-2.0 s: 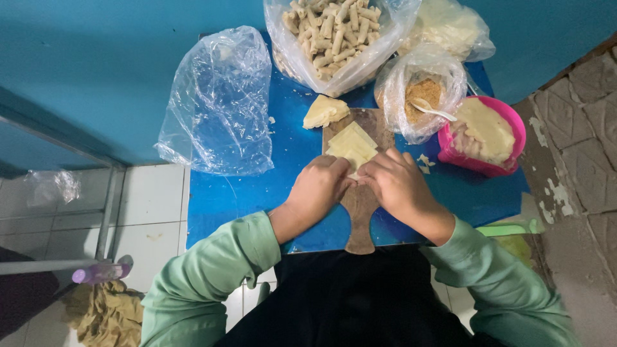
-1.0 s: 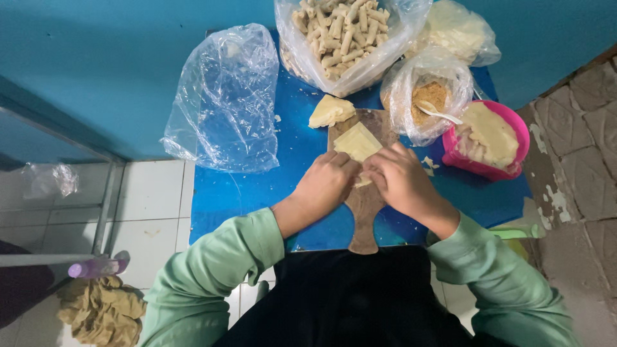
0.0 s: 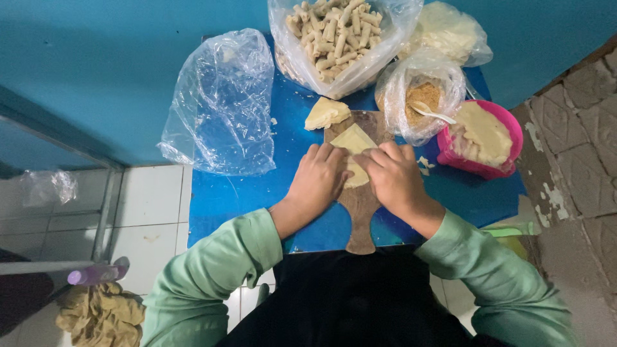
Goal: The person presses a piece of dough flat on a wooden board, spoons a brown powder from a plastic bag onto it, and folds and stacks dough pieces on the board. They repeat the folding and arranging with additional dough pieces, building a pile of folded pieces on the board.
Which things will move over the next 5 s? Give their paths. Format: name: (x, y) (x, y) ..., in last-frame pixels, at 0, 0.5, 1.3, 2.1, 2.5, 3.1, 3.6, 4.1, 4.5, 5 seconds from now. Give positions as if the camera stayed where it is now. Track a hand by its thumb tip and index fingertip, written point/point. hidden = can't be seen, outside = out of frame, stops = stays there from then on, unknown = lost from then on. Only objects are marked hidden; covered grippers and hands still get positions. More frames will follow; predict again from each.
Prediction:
white plastic spoon: (432, 114) (432, 114) (430, 113) (434, 101) (433, 96) (443, 114) (384, 166) (389, 161) (437, 109) (427, 111)
thin pale dough wrapper: (354, 147) (366, 139) hidden hidden hidden hidden hidden hidden hidden hidden
left hand: (348, 174)/(345, 156) (353, 175)/(343, 158) (351, 175)/(341, 162) (343, 169)/(337, 160) (344, 171)/(336, 163) (344, 174)/(336, 168) (344, 175)/(337, 169) (345, 172)/(341, 159) (353, 172)/(348, 160) (352, 175)/(349, 164)
right hand: (366, 170)/(354, 157) (373, 133)/(369, 131) (437, 129)/(442, 113) (439, 101)/(438, 95) (443, 92)/(441, 89) (470, 117)/(463, 110) (404, 167)/(399, 159) (413, 161)/(408, 155) (450, 117)/(453, 103) (373, 177)/(377, 175)

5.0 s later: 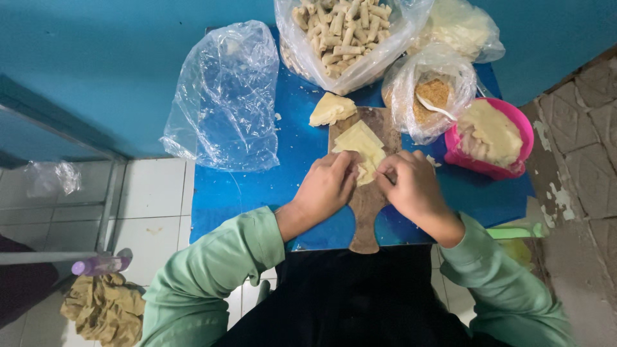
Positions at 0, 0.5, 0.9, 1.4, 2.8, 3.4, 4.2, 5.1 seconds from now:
thin pale dough wrapper: (362, 157) (362, 154) (362, 155) (360, 151) (357, 146) (356, 143) (353, 138) hidden
left hand: (356, 173)/(353, 161) (355, 179)/(360, 168) (355, 180)/(359, 170) (356, 173)/(356, 165) (349, 165)/(349, 161) (351, 161)/(346, 156) (345, 157)/(343, 133) (360, 68)/(347, 51)
right hand: (377, 175)/(382, 173) (376, 169)/(376, 159) (377, 179)/(374, 172) (371, 173)/(375, 168) (366, 162)/(364, 157) (367, 157)/(364, 152) (367, 147)/(356, 130) (409, 187)/(414, 163)

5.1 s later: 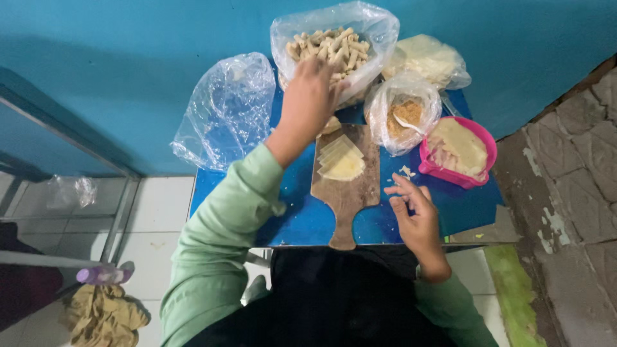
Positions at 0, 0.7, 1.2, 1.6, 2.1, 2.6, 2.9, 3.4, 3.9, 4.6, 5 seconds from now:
white plastic spoon: (409, 124) (409, 124) (405, 123) (413, 114) (426, 121) (380, 180) (362, 190) (417, 119) (414, 124) stops
thin pale dough wrapper: (343, 163) (348, 163) (364, 171) (352, 182) stops
stack of square dough sheets: (341, 158) (347, 159) (363, 167) (350, 177) (350, 171) stops
left hand: (343, 89)/(332, 75) (338, 153)/(331, 141) (354, 158)/(351, 143) (332, 176)/(331, 161) (333, 193)/(327, 185) (330, 195)/(330, 186) (334, 197)/(335, 179) (340, 190)/(340, 176) (348, 192)/(353, 176) (346, 197)/(352, 177) (346, 195)/(349, 186)
right hand: (390, 197)/(395, 175) (388, 196)/(389, 180) (410, 127)/(418, 122) (425, 114)/(422, 111) (453, 122)/(446, 120) (410, 180)/(404, 175) (394, 208)/(383, 199) (439, 126)/(432, 118) (366, 194)/(369, 185) (363, 194)/(362, 188) (360, 195)/(363, 182)

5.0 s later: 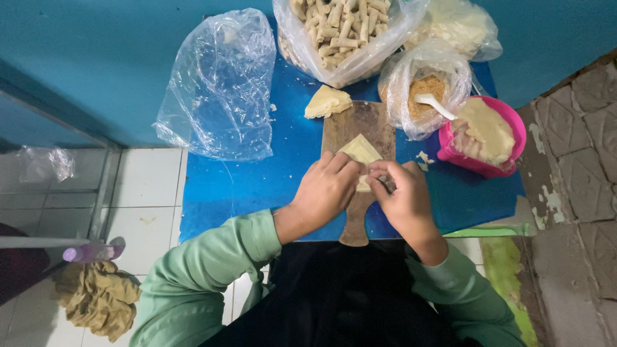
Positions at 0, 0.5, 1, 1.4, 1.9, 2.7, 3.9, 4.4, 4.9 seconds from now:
left hand: (355, 182)/(359, 172) (359, 185)/(358, 177) (357, 177)/(356, 173) (354, 171)/(355, 166) (349, 175)/(352, 169) (348, 174)/(353, 169) (343, 171)/(348, 163) (356, 187)/(351, 164) (359, 188)/(355, 169)
right hand: (369, 180)/(373, 166) (375, 190)/(367, 181) (369, 179)/(373, 176) (371, 172)/(373, 166) (373, 176)/(366, 168) (365, 184)/(369, 170) (372, 173)/(373, 170) (368, 179)/(369, 175) (368, 185)/(365, 179)

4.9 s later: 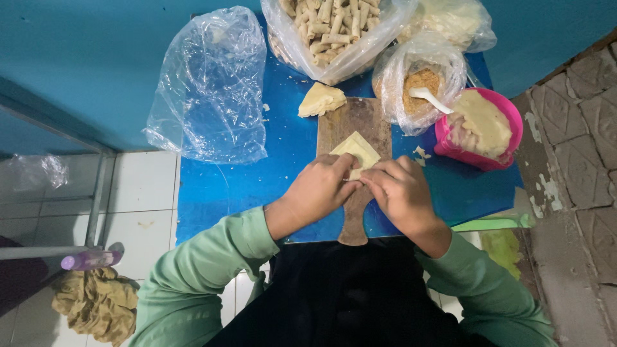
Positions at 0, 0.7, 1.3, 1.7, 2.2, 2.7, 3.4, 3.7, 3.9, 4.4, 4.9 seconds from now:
thin pale dough wrapper: (359, 162) (359, 161) (358, 154) (356, 156) (354, 153) (353, 151) (351, 144) (357, 138) (361, 91) hidden hidden
left hand: (356, 185)/(352, 166) (354, 185)/(349, 175) (344, 181)/(349, 171) (339, 176)/(341, 170) (350, 172)/(342, 168) (337, 169)/(339, 161) (344, 169)/(340, 140) (347, 167)/(340, 139) (347, 167)/(340, 143) (349, 165)/(338, 146) (347, 165)/(335, 150)
right hand: (366, 182)/(362, 177) (371, 172)/(369, 169) (372, 169)/(364, 166) (364, 163)/(365, 161) (361, 175)/(362, 162) (363, 159)/(359, 154) (365, 159)/(351, 150) (367, 133)/(360, 128) (379, 84)/(371, 84) (434, 103)/(440, 86) (436, 98)/(434, 88)

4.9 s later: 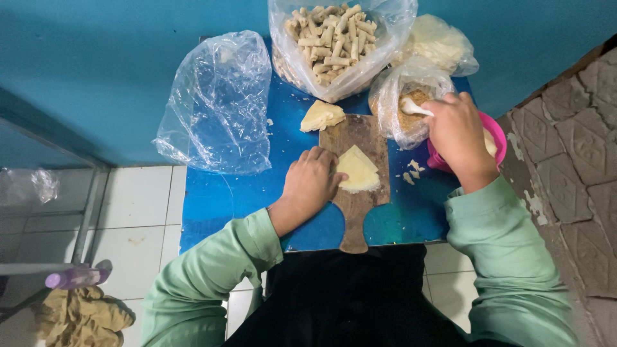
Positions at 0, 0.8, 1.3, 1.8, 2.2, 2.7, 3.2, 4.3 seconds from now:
white plastic spoon: (417, 109) (430, 108) (426, 114) (429, 112) (423, 113) (419, 137) (371, 171) (419, 115)
left hand: (345, 178)/(333, 163) (341, 173)/(337, 166) (337, 166)/(329, 155) (337, 171)/(333, 161) (337, 172)/(334, 162) (331, 166)/(329, 162) (336, 179)/(327, 171) (347, 177)/(344, 163)
right hand: (427, 116)/(424, 107) (455, 100)/(454, 101) (450, 111)/(450, 112) (451, 113)/(448, 114) (445, 110)/(442, 112) (450, 141)/(442, 144) (398, 180)/(393, 171) (376, 172)/(384, 167)

